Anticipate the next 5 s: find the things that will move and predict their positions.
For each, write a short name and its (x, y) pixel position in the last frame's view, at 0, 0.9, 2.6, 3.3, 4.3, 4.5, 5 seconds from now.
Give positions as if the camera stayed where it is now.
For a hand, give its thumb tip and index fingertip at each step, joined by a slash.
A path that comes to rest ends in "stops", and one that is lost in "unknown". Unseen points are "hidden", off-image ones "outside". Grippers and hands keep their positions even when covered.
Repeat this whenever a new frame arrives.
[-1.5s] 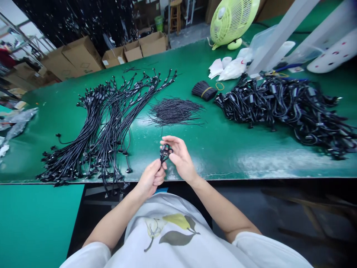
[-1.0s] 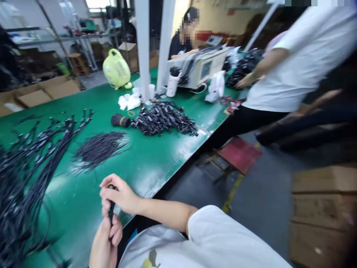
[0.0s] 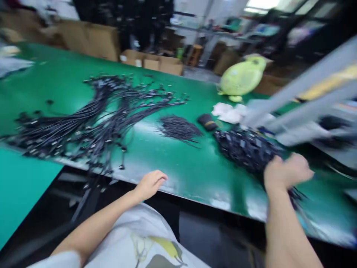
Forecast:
black cable: hidden hidden (54, 126) (122, 157) (124, 129) (131, 147) (134, 151)
left hand: (163, 180)/(168, 181) (84, 174)/(90, 170) outside (105, 166)/(113, 173) (96, 138)/(103, 140) (125, 141)/(127, 146) (133, 147)/(135, 155)
right hand: (239, 150)/(235, 142) (173, 165)/(172, 162) unknown

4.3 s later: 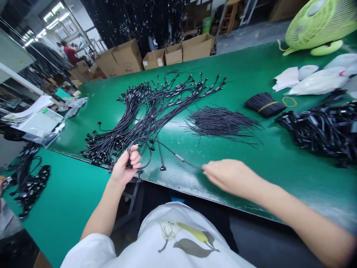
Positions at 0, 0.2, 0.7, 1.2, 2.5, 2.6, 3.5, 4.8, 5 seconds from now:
black cable: (153, 141) (163, 156) (167, 161) (175, 164) (179, 178) (180, 179) (191, 180) (191, 169) (184, 165)
left hand: (132, 154)/(138, 154) (156, 153)/(159, 157) (164, 158)/(168, 164) (169, 162)/(174, 175) (185, 193)/(185, 189) (184, 192)/(186, 190) (192, 184)/(191, 192) (192, 175)/(191, 180) (186, 170)/(187, 174)
right hand: (207, 171)/(209, 173) (186, 186)/(193, 189) (181, 183)/(187, 188) (182, 152)/(179, 160) (174, 159)/(173, 162) (176, 158)/(175, 163) (194, 159)/(193, 165) (230, 125)/(230, 126) (233, 124)/(232, 125)

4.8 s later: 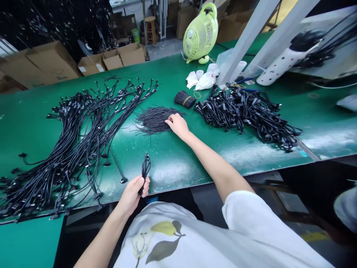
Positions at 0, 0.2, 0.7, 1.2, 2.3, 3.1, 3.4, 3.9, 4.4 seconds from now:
black cable: (145, 172) (138, 171) (136, 170) hidden (132, 204) (130, 162) (137, 171) (128, 194) (134, 177)
black twist tie: hidden (169, 122) (161, 135) hidden hidden hidden hidden hidden hidden
left hand: (146, 178)/(149, 182) (140, 176)/(144, 178) (137, 176)/(142, 172) (144, 178)/(148, 179) (140, 197)/(139, 195) (132, 170)/(135, 166) (129, 174)/(136, 166) (120, 182)/(137, 186) (132, 187)/(131, 191)
right hand: (167, 121)/(168, 122) (170, 120)/(169, 121) (164, 135)/(164, 137) (138, 186)/(135, 184) (143, 193)/(146, 192) (134, 167)/(135, 167) (136, 164)/(138, 171) (133, 194)/(138, 195) (136, 178)/(138, 182)

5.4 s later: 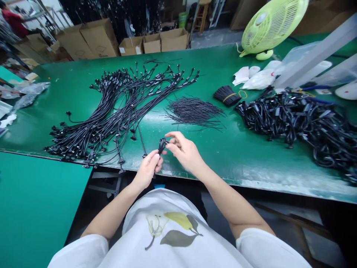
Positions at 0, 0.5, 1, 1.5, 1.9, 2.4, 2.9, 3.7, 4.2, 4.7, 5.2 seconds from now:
black cable: (160, 151) (167, 157) (179, 150) (301, 108) hidden hidden hidden hidden hidden hidden hidden
black cable: hidden hidden hidden hidden hidden hidden (110, 118) (129, 130) (129, 122) (149, 145) (151, 148)
left hand: (158, 152)/(164, 153) (165, 152)/(173, 163) (173, 151)/(173, 163) (148, 150)/(145, 144) (144, 151)/(143, 150) (103, 123)/(104, 122) (95, 125)/(101, 127) (124, 141)/(131, 140) (92, 132)/(100, 124) (149, 153)/(151, 160) (142, 147)/(148, 154)
right hand: (168, 144)/(166, 140) (176, 145)/(166, 145) (189, 142)/(188, 135) (286, 114)/(285, 115) (229, 117)/(224, 118) (143, 137)/(141, 139) (121, 112)/(118, 109) (142, 143)/(147, 144) (180, 127)/(177, 127) (153, 146)/(156, 145) (157, 136)/(156, 146)

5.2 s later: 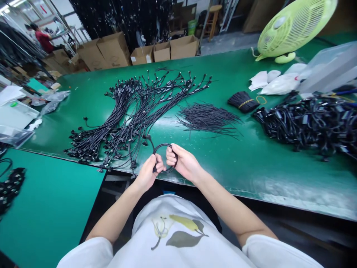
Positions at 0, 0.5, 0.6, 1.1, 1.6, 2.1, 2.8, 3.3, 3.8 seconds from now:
black cable: (164, 155) (168, 169) (175, 176) (176, 166) (182, 175) (181, 154) (182, 151) (178, 151) (174, 152)
black twist tie: hidden hidden hidden hidden hidden (218, 126) (178, 156) hidden hidden
left hand: (155, 153)/(161, 160) (175, 176)/(175, 188) (176, 176)/(178, 188) (178, 168)/(176, 178) (183, 178)/(179, 182) (180, 162)/(178, 169) (183, 155)/(185, 152) (177, 170)/(174, 174) (175, 165)/(180, 159)
right hand: (171, 143)/(170, 152) (176, 153)/(168, 156) (181, 152)/(172, 153) (186, 163)/(178, 159) (185, 177)/(188, 177) (220, 132)/(213, 132) (185, 161)/(183, 163) (177, 173)/(177, 171) (173, 162)/(176, 164)

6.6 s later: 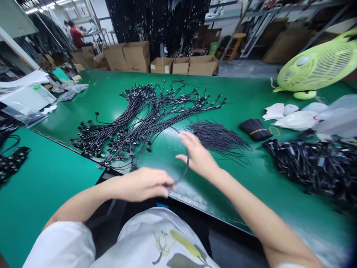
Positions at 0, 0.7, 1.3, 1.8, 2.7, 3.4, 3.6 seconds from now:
black cable: (187, 155) (149, 156) (149, 148) (160, 171) (161, 176) (172, 191) (171, 196)
left hand: (169, 195)/(174, 196) (133, 161)/(137, 164) (114, 158)/(123, 153) (158, 183)/(166, 182) (168, 185)/(169, 186) (170, 208)/(174, 204) (172, 195)/(174, 206)
right hand: (180, 153)/(180, 136) (181, 171)/(178, 172) (198, 154)/(194, 152) (165, 195)/(166, 201) (166, 171)/(160, 168) (174, 170)/(168, 176) (176, 169)/(169, 178)

